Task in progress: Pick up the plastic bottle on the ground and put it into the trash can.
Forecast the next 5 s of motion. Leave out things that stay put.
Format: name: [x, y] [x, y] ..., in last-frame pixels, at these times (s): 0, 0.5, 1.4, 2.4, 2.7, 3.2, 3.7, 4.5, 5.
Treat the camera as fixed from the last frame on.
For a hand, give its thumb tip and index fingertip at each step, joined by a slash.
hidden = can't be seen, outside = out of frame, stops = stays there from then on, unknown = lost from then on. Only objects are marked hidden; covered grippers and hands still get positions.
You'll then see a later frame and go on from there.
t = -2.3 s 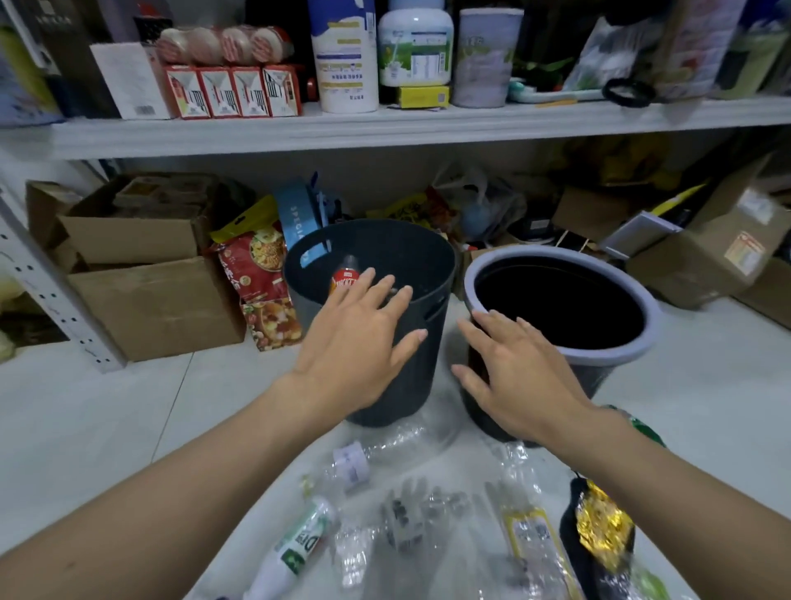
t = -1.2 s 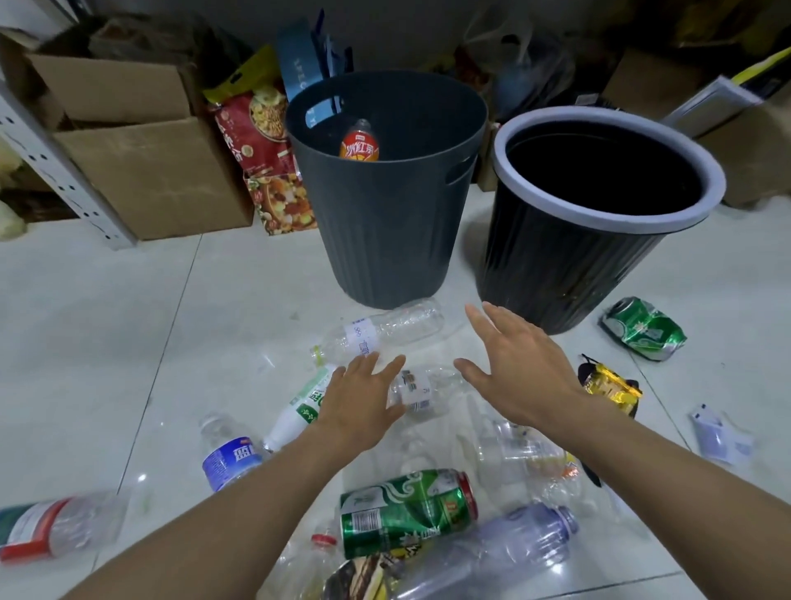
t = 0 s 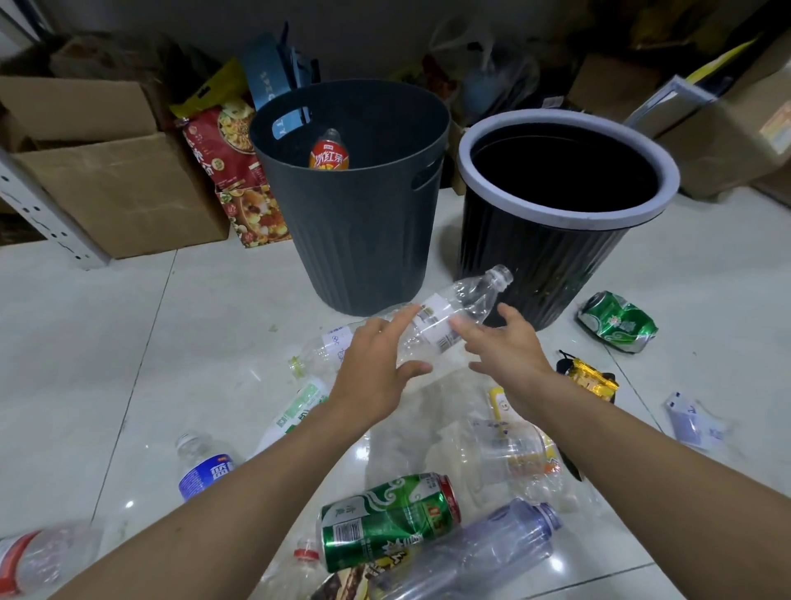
clear water bottle with white label: [433, 322] [456, 316] [460, 332] [465, 249] [427, 182] [390, 110] [399, 104] [394, 137] [394, 137]
clear bottle with pale blue-printed label: [344, 341] [344, 341] [372, 328] [370, 138] [329, 28] outside [331, 123] [331, 123] hidden
left hand: [431, 359]/[418, 298] [435, 347]/[420, 291] [360, 357]/[362, 312] [379, 222]/[340, 121] [353, 138]/[299, 28] [336, 33]/outside [334, 80]/[299, 51] [343, 91]/[318, 41] [428, 165]/[409, 108]
right hand: [448, 316]/[489, 302] [460, 304]/[490, 285] [450, 323]/[491, 271] [471, 201]/[508, 157] [422, 115]/[467, 83] [383, 36]/[425, 20] [395, 39]/[429, 30] [395, 77]/[421, 63] [458, 187]/[468, 128]

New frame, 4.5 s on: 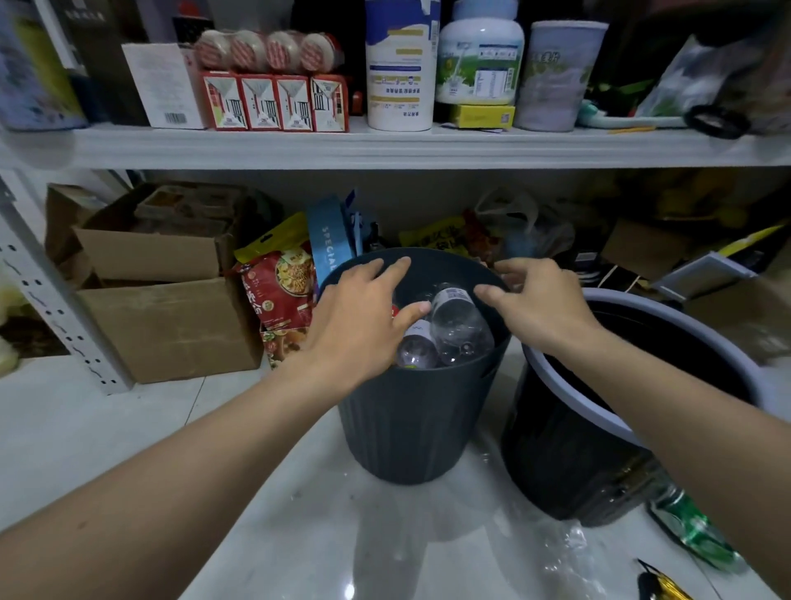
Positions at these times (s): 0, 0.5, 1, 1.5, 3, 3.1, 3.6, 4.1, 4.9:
left hand: [426, 297]/[403, 246] [532, 408]/[503, 333] [700, 590]/[642, 479] outside outside outside outside outside outside
right hand: [475, 282]/[495, 262] [563, 432]/[565, 357] outside/[703, 506] outside outside outside outside outside outside

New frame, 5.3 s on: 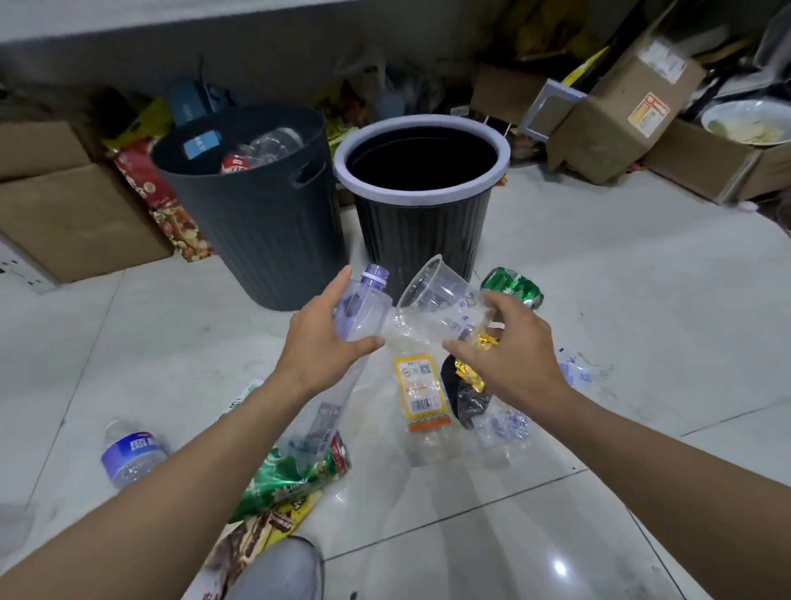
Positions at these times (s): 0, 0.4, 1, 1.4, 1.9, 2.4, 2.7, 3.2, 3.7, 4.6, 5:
clear plastic cup: [445, 303] [380, 232] [252, 85] [234, 64] [236, 43] [237, 65] [213, 83] [215, 143] stops
tall purple-tinted bottle: [340, 365] [234, 258] outside outside [20, 7] outside stops
left hand: [387, 337]/[348, 262] [327, 252]/[278, 170] [187, 108]/[119, 30] [164, 50]/outside [189, 45]/[144, 33] [170, 74]/[147, 51] [155, 92]/[134, 56] [156, 112]/[137, 67] [207, 147]/[194, 97] [221, 303]/[205, 243] [202, 387]/[188, 337]
right hand: [444, 340]/[478, 291] [370, 268]/[404, 224] [242, 123]/[284, 86] [222, 93]/[269, 63] [215, 61]/[273, 45] [213, 77]/[268, 81] [182, 84]/[242, 98] [201, 114]/[239, 87] [236, 167]/[252, 116] [243, 316]/[257, 255] [227, 381]/[239, 327]

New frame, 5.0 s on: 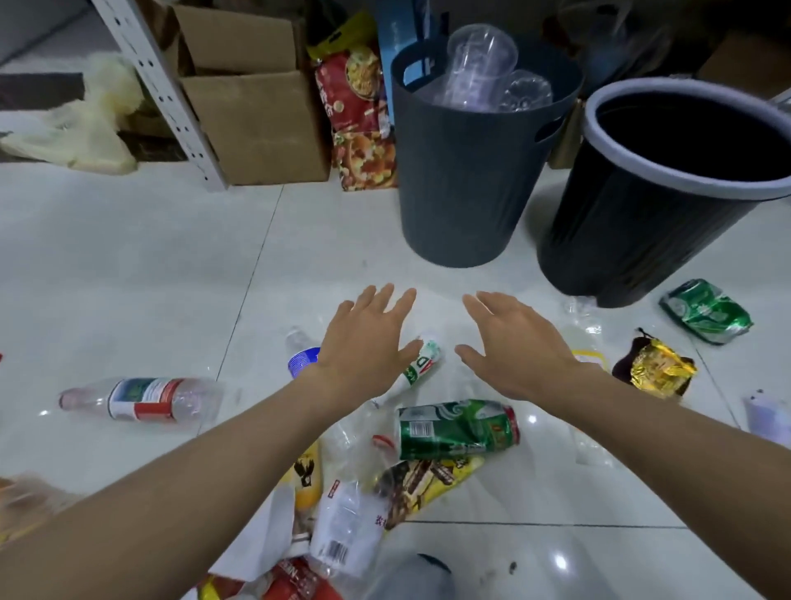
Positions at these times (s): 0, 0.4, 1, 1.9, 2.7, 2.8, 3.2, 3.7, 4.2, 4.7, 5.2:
small white AD milk bottle: [414, 369] [414, 369] [401, 349] [396, 294] [425, 83] [422, 65] [412, 34] [430, 33] [433, 90] [439, 75] [445, 75]
tall green can with red rim: [456, 429] [456, 429] [442, 432] [453, 369] [537, 93] [536, 50] outside outside [558, 8] [554, 34] [551, 17]
left hand: [422, 333]/[411, 279] [416, 384]/[415, 333] [390, 377]/[399, 323] [385, 327]/[390, 268] [429, 116]/[408, 19] [426, 94]/outside [410, 51]/outside [433, 38]/outside [434, 38]/[426, 5] [456, 12]/outside outside
right hand: [456, 336]/[466, 283] [445, 362]/[453, 311] [461, 456]/[437, 378] [470, 408]/[470, 365] [507, 97]/[546, 83] [506, 51]/[556, 37] outside outside outside/[569, 3] outside/[566, 10] outside

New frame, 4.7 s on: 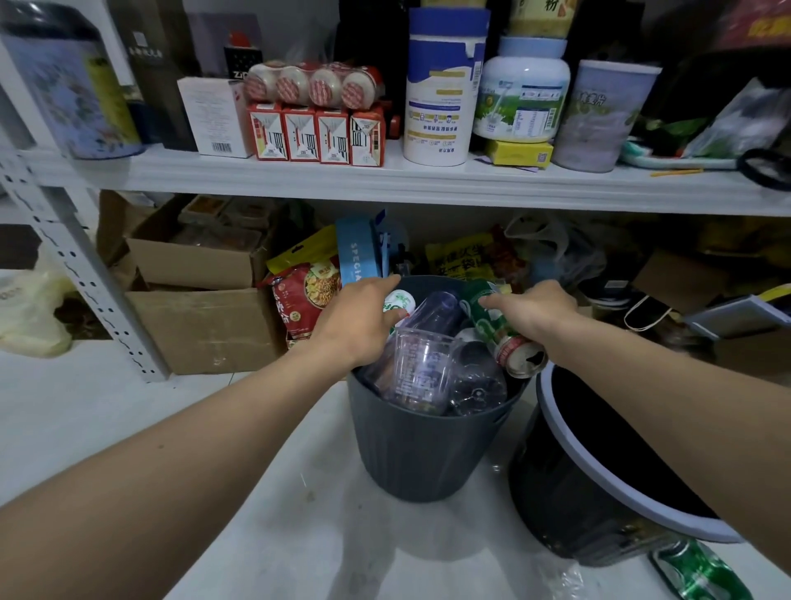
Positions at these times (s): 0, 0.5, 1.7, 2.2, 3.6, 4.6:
tall green can with red rim: [502, 328] [497, 328] [516, 345] stops
clear bottle with red and green label: outside outside outside outside outside [92, 583]
left hand: [404, 306]/[395, 269] [426, 308]/[411, 268] [176, 551]/[165, 489] outside/[114, 575] outside [142, 587]/[109, 525]
right hand: [481, 292]/[512, 306] [480, 320]/[498, 307] [188, 566]/[217, 490] outside outside [197, 559]/[231, 459]

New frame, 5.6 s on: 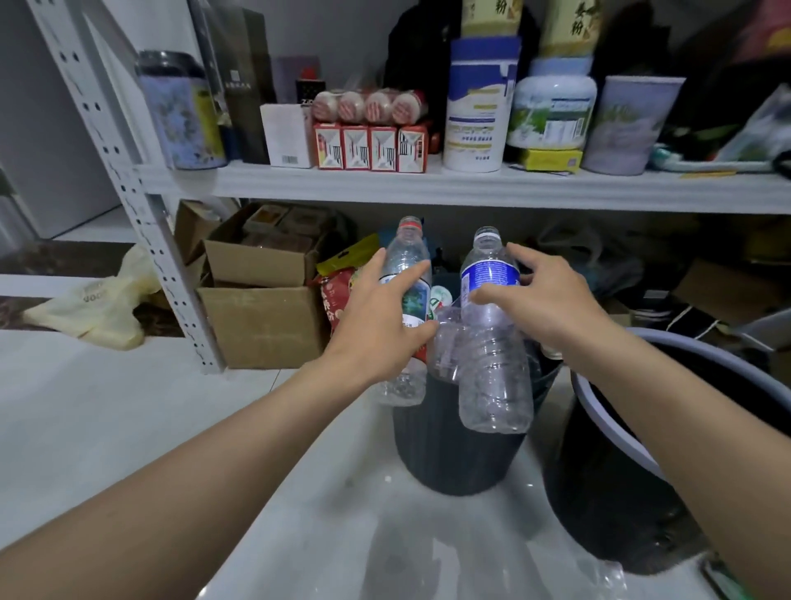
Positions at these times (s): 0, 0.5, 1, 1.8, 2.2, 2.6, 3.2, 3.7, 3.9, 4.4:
clear bottle with blue label: [493, 332] [515, 294] [516, 301] [517, 302] [505, 277] stops
clear bottle with red and green label: [404, 312] [416, 285] [421, 307] stops
left hand: [441, 317]/[428, 253] [440, 284]/[435, 231] [446, 286]/[438, 250] [440, 281]/[440, 258] [368, 303]/[360, 269] [411, 309]/[398, 259] outside unknown
right hand: [472, 288]/[490, 246] [487, 255]/[509, 243] [481, 257]/[498, 258] [471, 263]/[486, 238] [392, 296]/[402, 257] [429, 303]/[441, 252] outside unknown

